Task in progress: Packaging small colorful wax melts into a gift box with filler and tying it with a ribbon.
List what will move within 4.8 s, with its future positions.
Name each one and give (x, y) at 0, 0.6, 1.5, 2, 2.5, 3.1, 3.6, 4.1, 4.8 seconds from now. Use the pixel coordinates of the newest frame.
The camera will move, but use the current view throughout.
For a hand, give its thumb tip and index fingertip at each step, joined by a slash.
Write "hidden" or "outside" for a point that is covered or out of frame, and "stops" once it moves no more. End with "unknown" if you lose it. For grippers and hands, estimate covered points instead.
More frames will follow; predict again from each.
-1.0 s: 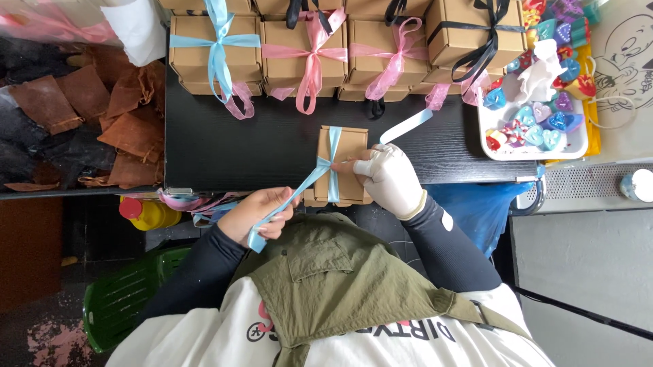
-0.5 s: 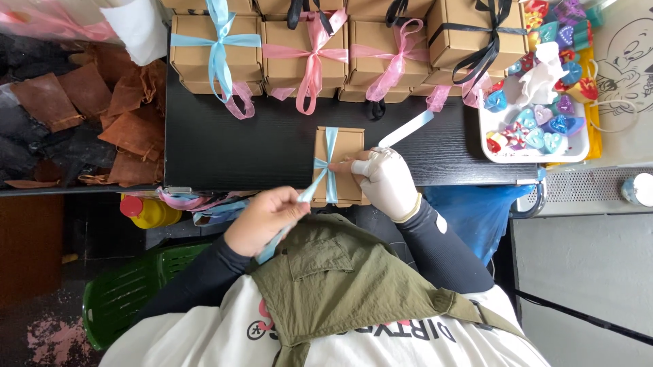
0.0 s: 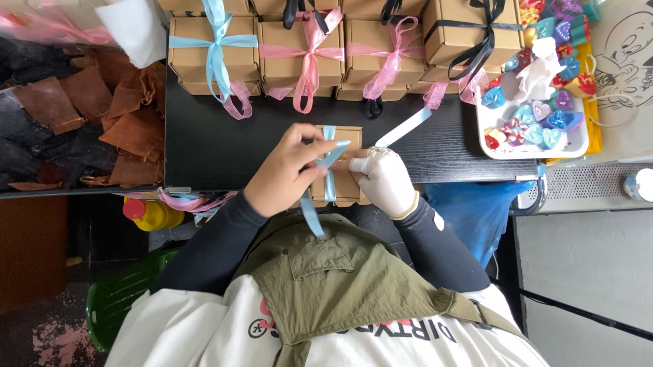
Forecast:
light blue satin ribbon: (330, 161) (325, 169) (334, 170) (335, 171) (339, 174) (342, 171) (337, 165) (334, 167) (339, 163)
left hand: (324, 173)/(336, 146) (326, 161)/(300, 157) (329, 164)/(316, 154) (333, 172)/(334, 160) (337, 168)/(338, 143) (334, 176)/(343, 147) (341, 167)/(340, 156) (336, 168)/(340, 161) (338, 168)/(327, 138)
right hand: (362, 173)/(331, 163) (350, 162)/(352, 163) (408, 148)/(404, 146) (359, 166)/(369, 146) (384, 188)/(378, 165) (365, 130)/(358, 139) (328, 200)/(338, 196) (349, 168)/(354, 159) (340, 157)/(345, 150)

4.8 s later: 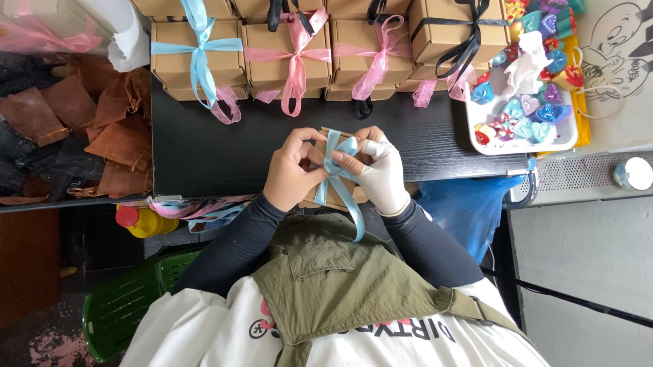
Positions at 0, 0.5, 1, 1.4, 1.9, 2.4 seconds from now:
small cardboard gift box: (335, 169) (339, 162) (343, 169) (344, 162) (348, 158) (340, 158)
left hand: (334, 169)/(321, 140) (289, 165)/(273, 148) (297, 166)/(287, 140) (299, 166)/(289, 144) (306, 175)/(298, 159) (276, 157)/(274, 141)
right hand: (335, 159)/(340, 152) (362, 157)/(369, 157) (387, 161)/(392, 169) (399, 154)/(396, 155) (398, 147)/(400, 152) (325, 193)/(342, 141)

